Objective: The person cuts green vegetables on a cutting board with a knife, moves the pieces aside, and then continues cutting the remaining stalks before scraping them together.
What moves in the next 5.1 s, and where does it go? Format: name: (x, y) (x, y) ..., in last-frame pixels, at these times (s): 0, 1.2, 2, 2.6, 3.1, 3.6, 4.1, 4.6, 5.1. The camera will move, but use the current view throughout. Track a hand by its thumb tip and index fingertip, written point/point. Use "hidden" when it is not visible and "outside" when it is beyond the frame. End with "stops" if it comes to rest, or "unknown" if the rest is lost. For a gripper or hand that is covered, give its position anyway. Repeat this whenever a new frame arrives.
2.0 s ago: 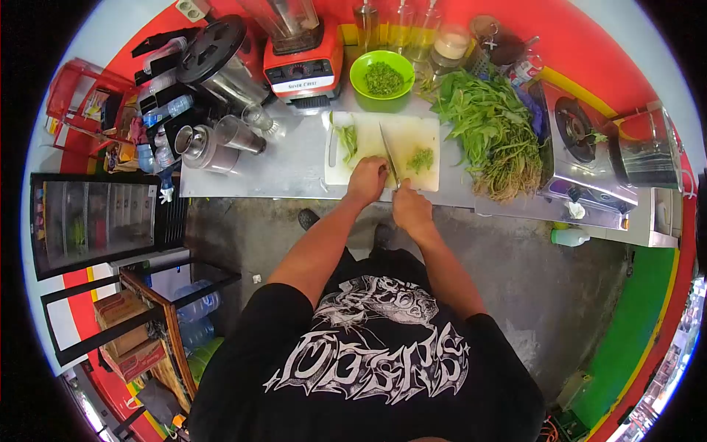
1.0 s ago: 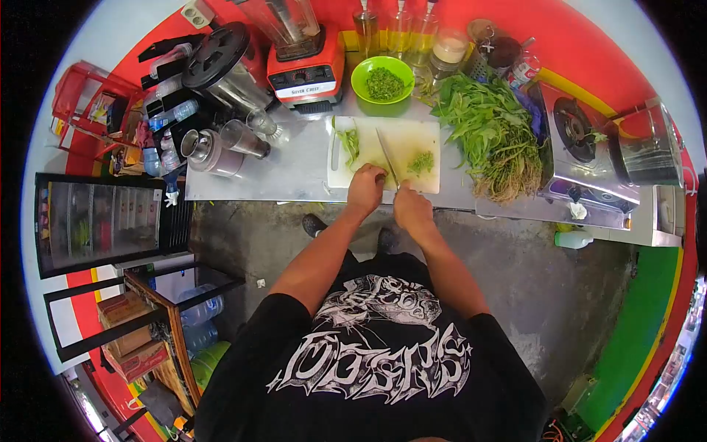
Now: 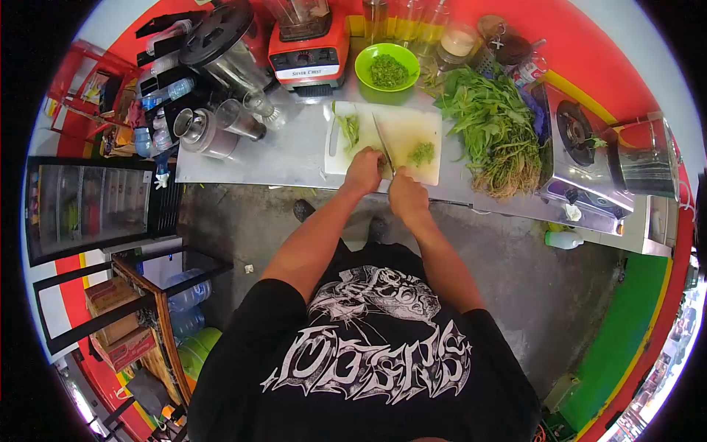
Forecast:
kitchen knife: (384, 147) (415, 148) (395, 152) (392, 149) (388, 147) (387, 145) (387, 149) (385, 152) (382, 145)
left hand: (376, 165)/(381, 160) (384, 158)/(392, 153) (378, 169)/(373, 158) (377, 172)/(369, 162) stops
right hand: (400, 186)/(403, 177) (412, 180)/(423, 177) (402, 190)/(406, 184) (395, 186)/(405, 181) (391, 182)/(403, 179) (390, 178)/(405, 175) (387, 181)/(402, 178) (381, 186)/(397, 182) (381, 176)/(395, 175)

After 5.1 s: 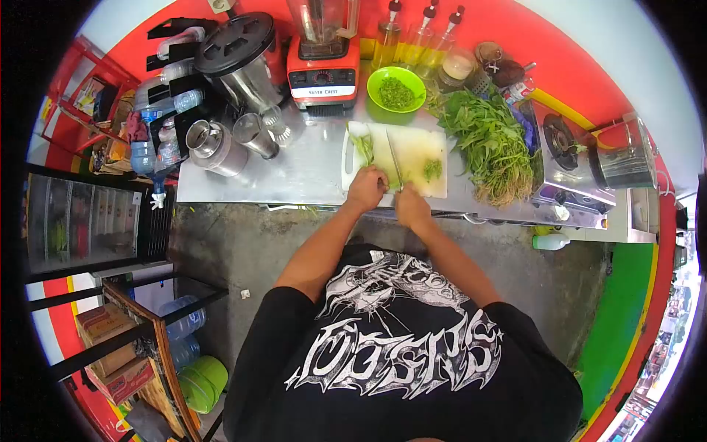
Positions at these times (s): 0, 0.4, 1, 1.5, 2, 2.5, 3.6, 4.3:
kitchen knife: (395, 162) (393, 162) (393, 166) (393, 168) (390, 165) (391, 166) (390, 172) (427, 163)
green vegetable stalk: (391, 185) (391, 184) (391, 184) (391, 183) (391, 182) (391, 183) (389, 183) (412, 174)
left hand: (384, 187)/(384, 183) (385, 186)/(385, 183) (384, 186)/(384, 181) (385, 186)/(383, 182) (385, 186)/(383, 182) (384, 185)/(383, 182) (386, 182)/(384, 179) (409, 173)/(411, 172)
right hand: (397, 192)/(408, 190) (397, 191)/(408, 191) (397, 196)/(406, 193) (395, 199)/(406, 198) (394, 194)/(405, 193) (397, 196)/(407, 195) (396, 199)/(407, 198) (428, 193)/(438, 192)

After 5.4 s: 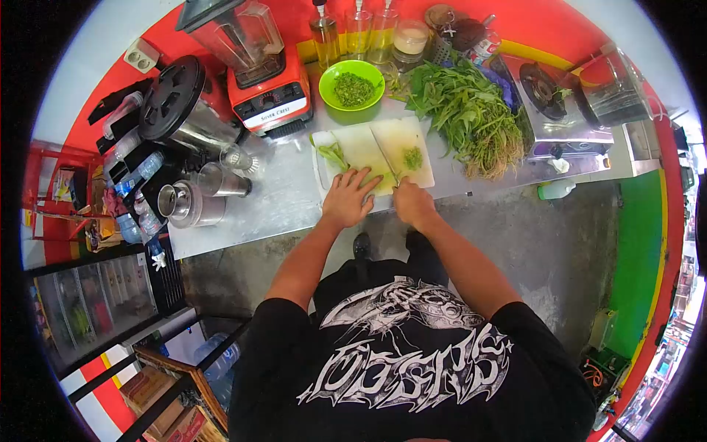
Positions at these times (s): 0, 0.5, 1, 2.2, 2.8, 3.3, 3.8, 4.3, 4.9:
kitchen knife: (386, 158) (385, 161) (384, 164) (381, 166) (374, 174) (389, 171) (413, 160) (410, 163) (398, 159)
green vegetable stalk: hidden hidden hidden hidden hidden hidden (345, 166) (345, 164) (368, 175)
right hand: (395, 189)/(406, 187) (392, 189)/(404, 187) (390, 192)/(403, 194) (385, 194)/(398, 195) (384, 202)/(395, 198) (404, 194)/(414, 190) (429, 182)/(438, 178) (432, 182)/(437, 176) (416, 184)/(419, 174)

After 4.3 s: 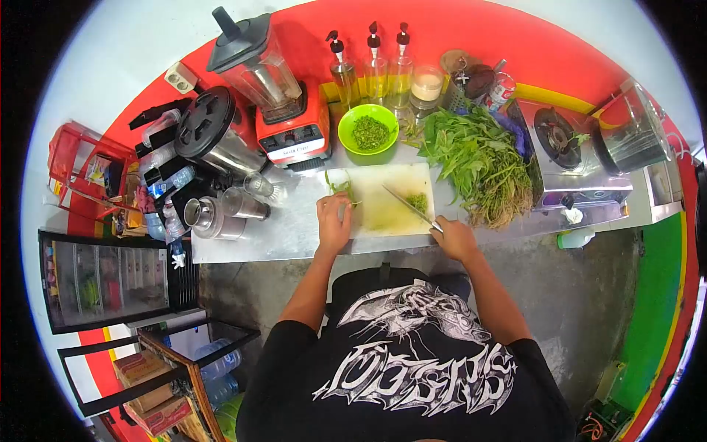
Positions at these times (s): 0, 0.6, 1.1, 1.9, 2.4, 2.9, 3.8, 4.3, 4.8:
kitchen knife: (414, 209) (403, 204) (387, 209) (390, 211) (385, 205) (385, 208) (384, 210) (381, 207) (377, 201)
green vegetable stalk: (351, 204) (373, 217) (372, 223) stops
left hand: (350, 204)/(348, 199) (378, 223)/(380, 215) (361, 231)/(362, 219) (358, 232)/(373, 214) stops
right hand: (433, 229)/(439, 223) (417, 229)/(422, 220) (405, 234)/(412, 228) (405, 241)/(415, 236) (403, 234)/(410, 226) (401, 240)/(408, 231) (393, 241)/(403, 239) (390, 235)/(400, 232) (387, 231)/(396, 229)

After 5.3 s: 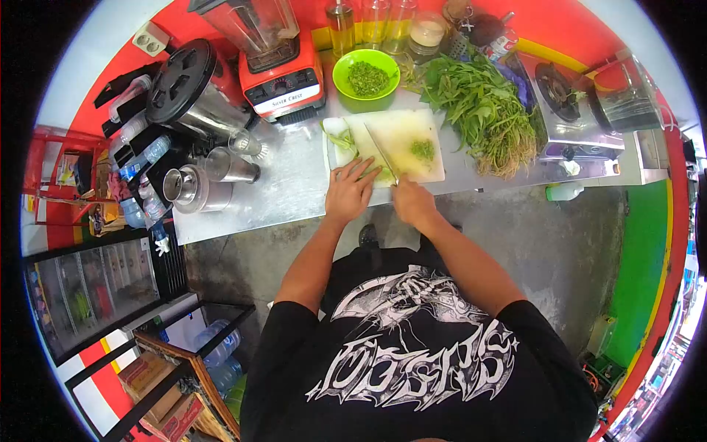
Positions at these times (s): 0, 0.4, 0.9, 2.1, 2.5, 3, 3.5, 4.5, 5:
kitchen knife: (382, 154) (381, 153) (382, 156) (380, 160) (378, 157) (377, 161) (377, 163) (413, 150) (397, 161)
left hand: (368, 182)/(379, 165) (371, 178)/(376, 161) (367, 179)/(372, 169) (365, 180)/(373, 171) (362, 183)/(374, 172) (362, 183)/(375, 170) (362, 184)/(373, 171) (365, 186)/(384, 167) (365, 176)/(362, 169)
right hand: (395, 185)/(405, 183) (396, 185)/(403, 181) (392, 189)/(403, 186) (391, 192)/(403, 188) (389, 188)/(400, 186) (388, 192)/(399, 190) (388, 195)/(400, 192) (417, 177)/(428, 177) (409, 190)/(420, 188)

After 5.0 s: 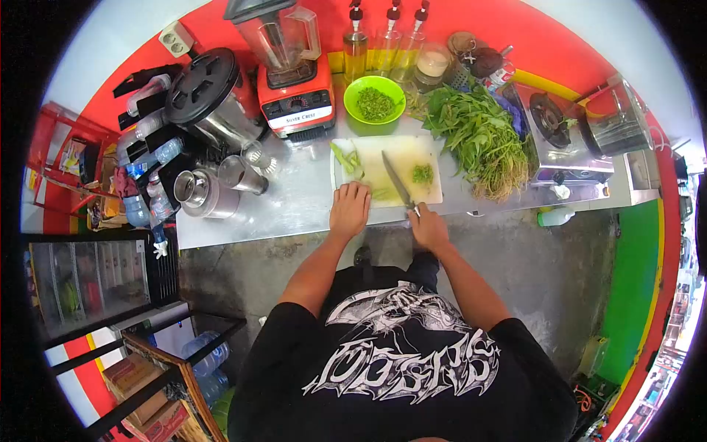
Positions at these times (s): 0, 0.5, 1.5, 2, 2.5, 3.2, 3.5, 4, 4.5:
kitchen knife: (399, 182) (400, 174) (387, 175) (385, 172) (383, 171) (380, 169) (379, 170) (377, 174) (375, 175)
right hand: (409, 210)/(419, 209) (408, 205)/(419, 207) (387, 208)/(399, 207) (389, 205)/(400, 204) (388, 203)/(399, 200) (391, 205)/(398, 200) (391, 205)/(397, 201) (388, 212)/(395, 205) (388, 211)/(395, 206)

